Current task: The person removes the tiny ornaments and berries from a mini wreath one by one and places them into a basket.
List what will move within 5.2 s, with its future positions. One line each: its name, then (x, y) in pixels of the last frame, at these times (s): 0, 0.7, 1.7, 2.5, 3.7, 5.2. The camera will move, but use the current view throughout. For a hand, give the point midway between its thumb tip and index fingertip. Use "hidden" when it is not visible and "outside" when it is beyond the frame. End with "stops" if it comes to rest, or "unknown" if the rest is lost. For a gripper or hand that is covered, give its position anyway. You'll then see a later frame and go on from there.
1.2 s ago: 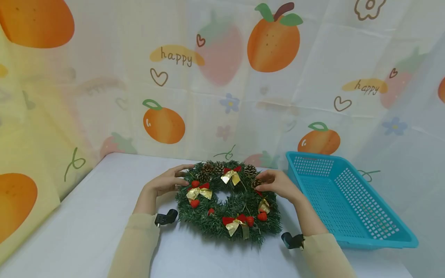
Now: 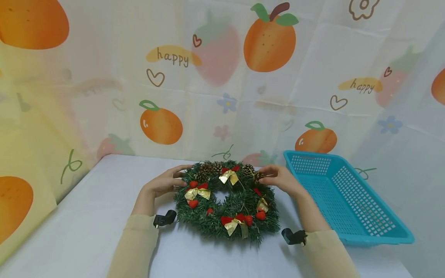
small brown pine cone: (258, 176) (269, 165) (300, 152) (312, 157) (313, 169) (338, 194)
right hand: (254, 175) (265, 164) (296, 150) (310, 155) (310, 166) (310, 163)

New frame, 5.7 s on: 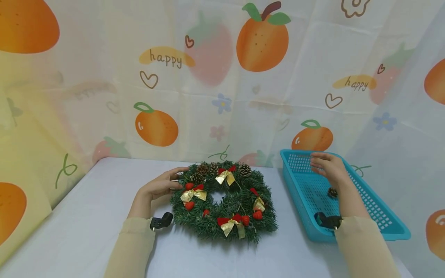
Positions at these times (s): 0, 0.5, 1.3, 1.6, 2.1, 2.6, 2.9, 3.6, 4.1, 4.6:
right hand: (306, 155) (301, 149) (281, 145) (271, 145) (256, 144) (245, 147) (243, 153) (242, 161) stops

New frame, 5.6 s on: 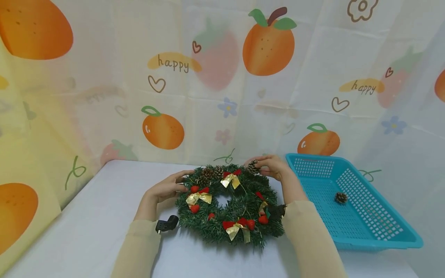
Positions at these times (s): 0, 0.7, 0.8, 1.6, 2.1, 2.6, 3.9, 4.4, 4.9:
white-tipped pine cone: (254, 168) (263, 160) (265, 158) (285, 157) (297, 157) (307, 161) (323, 183) (323, 185) (312, 193)
right hand: (252, 161) (261, 154) (263, 152) (284, 152) (295, 151) (304, 154) (322, 176) stops

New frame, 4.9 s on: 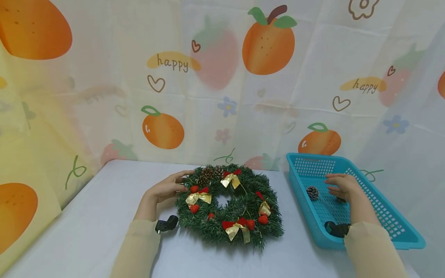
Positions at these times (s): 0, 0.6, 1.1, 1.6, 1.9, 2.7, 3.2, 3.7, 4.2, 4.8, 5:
right hand: (322, 177) (319, 175) (323, 166) (322, 157) (315, 154) (297, 149) (281, 147) (261, 147) (241, 148) (227, 150) (224, 152)

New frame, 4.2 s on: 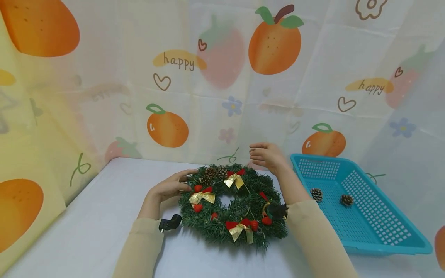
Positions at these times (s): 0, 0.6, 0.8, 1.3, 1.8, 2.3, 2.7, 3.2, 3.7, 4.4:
gold-tipped pine cone: (221, 171) (221, 171) (221, 171) (221, 171) (221, 171) (222, 171) (222, 171) (222, 171) (222, 169) (228, 162)
right hand: (245, 148) (231, 150) (228, 152) (225, 158) (221, 163) (219, 165) (219, 167) (220, 167) (220, 164) (225, 157)

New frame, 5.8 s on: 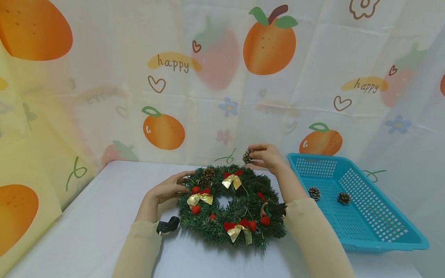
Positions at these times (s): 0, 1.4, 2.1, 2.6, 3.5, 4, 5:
gold-tipped pine cone: (248, 156) (290, 154) (311, 159) (318, 167) (317, 174) (316, 175) (308, 182)
right hand: (246, 150) (288, 147) (306, 152) (315, 159) (316, 166) stops

